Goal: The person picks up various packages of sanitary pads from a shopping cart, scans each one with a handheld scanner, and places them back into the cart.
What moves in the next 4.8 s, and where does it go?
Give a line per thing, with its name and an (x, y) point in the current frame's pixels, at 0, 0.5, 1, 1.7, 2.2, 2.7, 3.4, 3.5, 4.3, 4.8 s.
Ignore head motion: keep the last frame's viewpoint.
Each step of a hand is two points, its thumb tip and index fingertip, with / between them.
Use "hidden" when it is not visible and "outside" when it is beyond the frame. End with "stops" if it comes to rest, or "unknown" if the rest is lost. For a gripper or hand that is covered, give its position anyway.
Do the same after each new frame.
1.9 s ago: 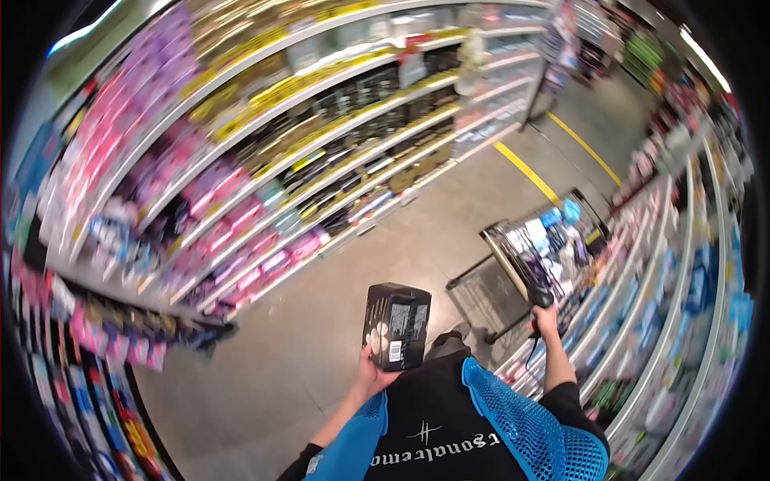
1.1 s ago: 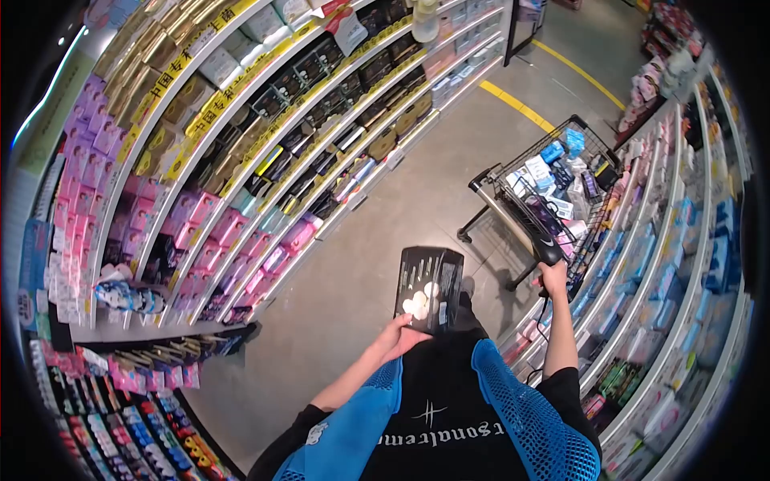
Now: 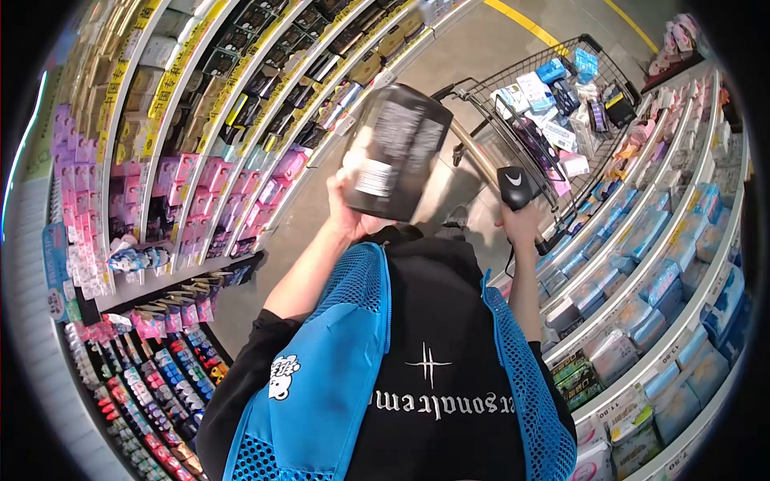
black sanitary pad package: (397, 153) (445, 146) (481, 157) (418, 48) (499, 66) (517, 89) (547, 58) (555, 46) outside outside
black handheld barcode scanner: (515, 188) (513, 185) (526, 191) (536, 181) (563, 236) (576, 247) (620, 185) (629, 170) (654, 108) (665, 88)
wire shopping cart: (550, 130) (550, 130) (550, 130) (567, 115) (569, 116) (574, 104) (586, 71) (590, 64) (606, 33) (612, 20)
left hand: (337, 169)/(388, 165) (419, 181)/(407, 119) (430, 171)/(461, 130) (383, 57)/(406, 45) (471, 68)/(479, 66) (494, 96)/(492, 77) (530, 64)/(524, 38) (538, 51)/(530, 26) (568, 0)/outside outside
right hand: (504, 205)/(507, 206) (503, 204)/(510, 204) (510, 198)/(514, 199) (514, 181)/(513, 187) (547, 222)/(553, 235) (562, 233)/(564, 238) (604, 176)/(604, 184) (614, 160)/(614, 167) (642, 99)/(643, 105) (653, 80)/(662, 92)

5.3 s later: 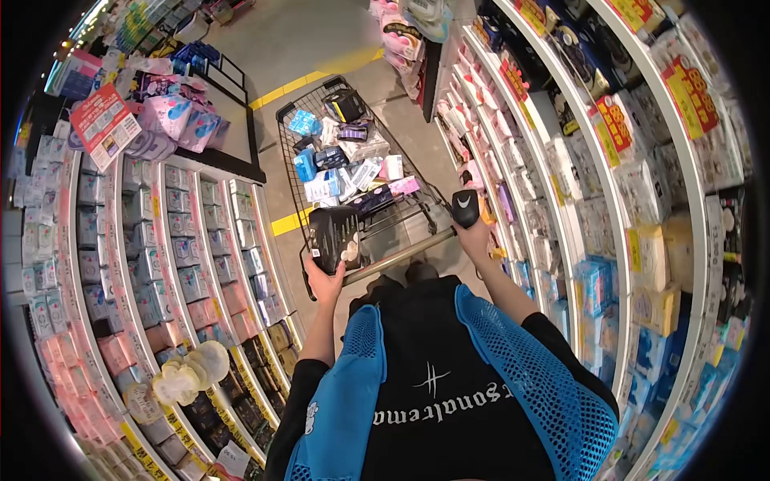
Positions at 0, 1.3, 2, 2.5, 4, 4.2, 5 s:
black sanitary pad package: (334, 239) (350, 120) (396, 130) (403, 124) (413, 122) (411, 127) (418, 118)
black handheld barcode scanner: (466, 208) (414, 136) (456, 117) (469, 119) (485, 125) (485, 126) (481, 118)
wire shopping cart: (345, 162) (319, 122) stops
left hand: (342, 264)/(313, 253) (332, 137)/(330, 124) (365, 144)/(372, 118) (367, 112)/(367, 112) (386, 143)/(376, 85) (387, 147)/(369, 84) (370, 108)/(384, 116)
right hand: (452, 222)/(463, 216) (401, 147)/(415, 143) (436, 123)/(443, 125) (445, 124)/(451, 131) (462, 133)/(465, 128) (462, 135)/(466, 128) (456, 123)/(463, 123)

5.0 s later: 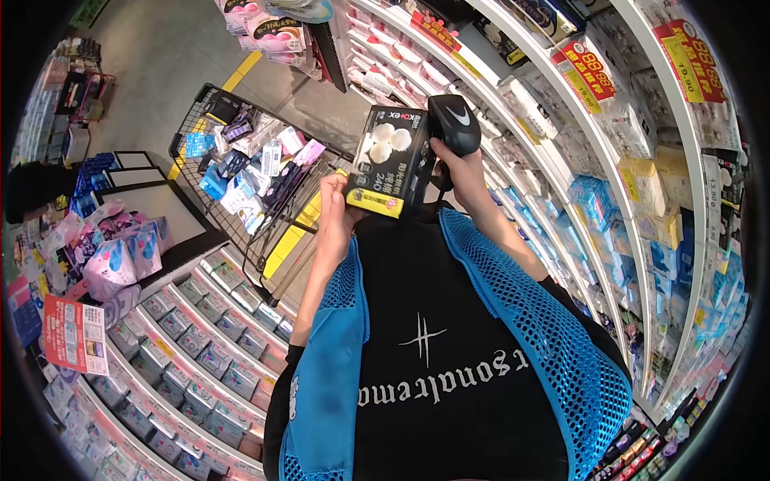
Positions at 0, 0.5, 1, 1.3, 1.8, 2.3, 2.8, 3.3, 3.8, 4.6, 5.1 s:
black sanitary pad package: (390, 162) (389, 173) (374, 178) (356, 182) (333, 199) (328, 212) (337, 212) (302, 225) (307, 210) (341, 201) (341, 201)
black handheld barcode scanner: (455, 124) (441, 134) (427, 145) (420, 150) (404, 185) (384, 199) (419, 189) (378, 209) (384, 209) (428, 156) (429, 156)
left hand: (334, 187)/(349, 178) (363, 190)/(365, 176) (364, 204)/(339, 169) (352, 208)/(321, 174) (318, 211)/(323, 190) (307, 230)/(305, 200) (354, 239)/(305, 198) (270, 229)/(309, 205) (264, 215)/(302, 199) (294, 226)/(282, 223) (293, 226)/(281, 223)
right hand: (431, 143)/(435, 137) (418, 156)/(424, 147) (406, 167)/(411, 153) (400, 174)/(406, 160) (377, 208)/(379, 185) (360, 223)/(359, 207) (381, 214)/(385, 198) (347, 233)/(351, 199) (354, 232)/(364, 189) (410, 168)/(414, 153) (410, 172)/(413, 156)

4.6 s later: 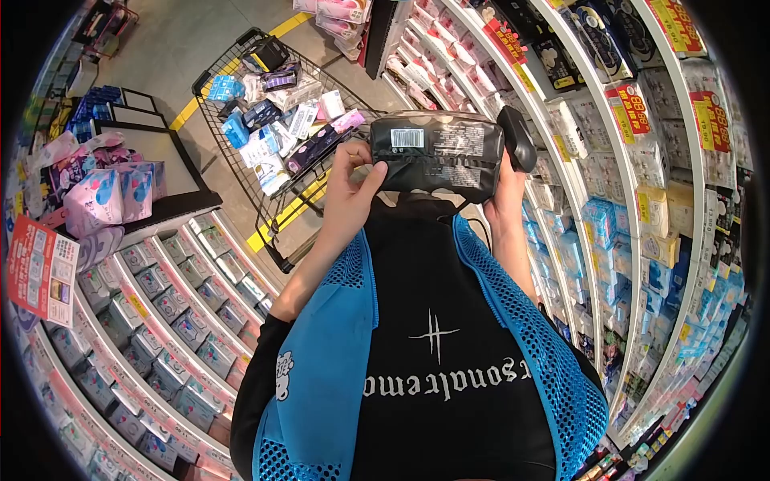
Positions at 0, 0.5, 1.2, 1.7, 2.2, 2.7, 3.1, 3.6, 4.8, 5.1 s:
black sanitary pad package: (436, 155) (435, 156) (397, 151) (375, 153) (382, 166) (400, 169) (385, 149) (415, 136) (522, 144) (532, 157)
black handheld barcode scanner: (517, 138) (517, 139) (475, 167) (414, 203) (469, 138) (467, 137) (458, 164) (472, 175) (562, 135) (574, 155)
left hand: (385, 166)/(370, 161) (385, 166)/(370, 161) (363, 150)/(356, 133) (354, 162)/(353, 143) (370, 209)/(346, 140) (376, 211)/(372, 144) (370, 190)/(352, 132) (398, 176)/(383, 117) (514, 132)/(486, 103) (523, 144)/(518, 126)
right hand: (503, 143)/(501, 133) (501, 147)/(498, 135) (441, 183)/(463, 157) (418, 210)/(415, 180) (443, 149)/(445, 144) (443, 152)/(448, 143) (447, 188)/(451, 167) (466, 200)/(467, 180) (549, 154)/(546, 134) (561, 167)/(559, 155)

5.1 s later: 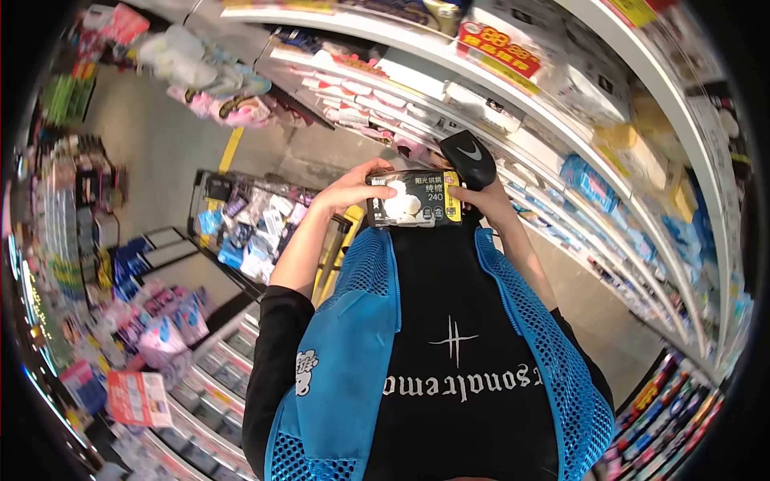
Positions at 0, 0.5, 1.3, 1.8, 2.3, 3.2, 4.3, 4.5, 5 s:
black sanitary pad package: (414, 198) (403, 90) (416, 65) (418, 72) (415, 71) hidden hidden hidden hidden
black handheld barcode scanner: (469, 159) (476, 213) (484, 248) (480, 226) (498, 196) (350, 202) (320, 245) (315, 247) (314, 251)
wire shopping cart: (253, 228) (253, 228) (253, 228) (253, 228) (253, 228) (253, 228) (273, 229) (266, 226) (262, 223)
white and blue sanitary pad package: (256, 259) (256, 259) (256, 259) (256, 259) (256, 259) (256, 259) (245, 264) (235, 285) (243, 358)
left hand: (392, 195)/(394, 165) (368, 115)/(376, 54) (392, 67)/(394, 37) (400, 57)/(400, 41) (401, 60)/(397, 41) (267, 292)/(257, 292) (239, 269)/(246, 273) (232, 293)/(234, 292) (245, 373)/(242, 357)
right hand: (451, 190)/(452, 169) (451, 231)/(460, 223) (459, 260)/(464, 260) (460, 243)/(466, 241) (479, 213)/(482, 215) (359, 226)/(363, 219) (330, 264)/(327, 260) (327, 264)/(320, 261) (331, 265)/(326, 262)

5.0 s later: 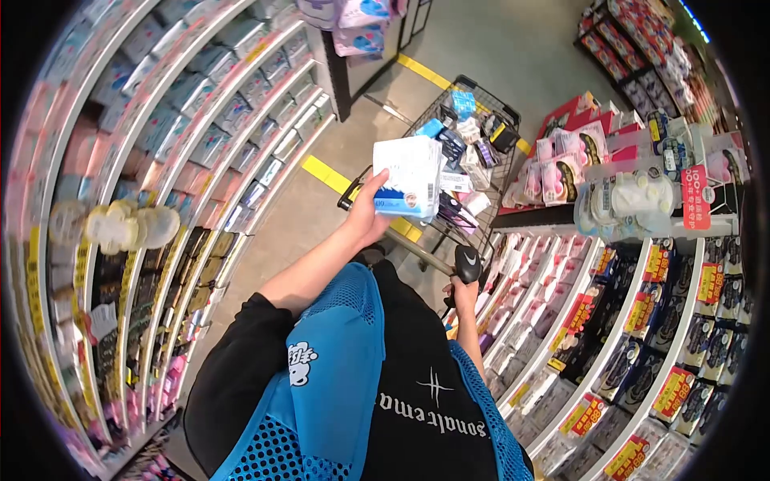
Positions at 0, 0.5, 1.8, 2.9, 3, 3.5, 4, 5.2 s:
black handheld barcode scanner: (468, 263) (429, 251) (326, 412) (229, 478) (220, 475) outside outside outside
wire shopping cart: (452, 166) (459, 205) (333, 424) (387, 263) stops
white and blue sanitary pad package: (407, 177) (352, 332) (309, 386) (251, 475) (248, 476) outside outside outside
left hand: (385, 173)/(399, 167) (325, 318)/(350, 312) (309, 378)/(315, 356) (253, 471)/(251, 456) (251, 473)/(250, 458) outside/(239, 467) outside/(234, 473) outside
right hand: (453, 278)/(452, 270) (422, 268)/(424, 264) (312, 417)/(328, 412) (219, 475)/(230, 479) (211, 472)/(221, 476) outside outside outside

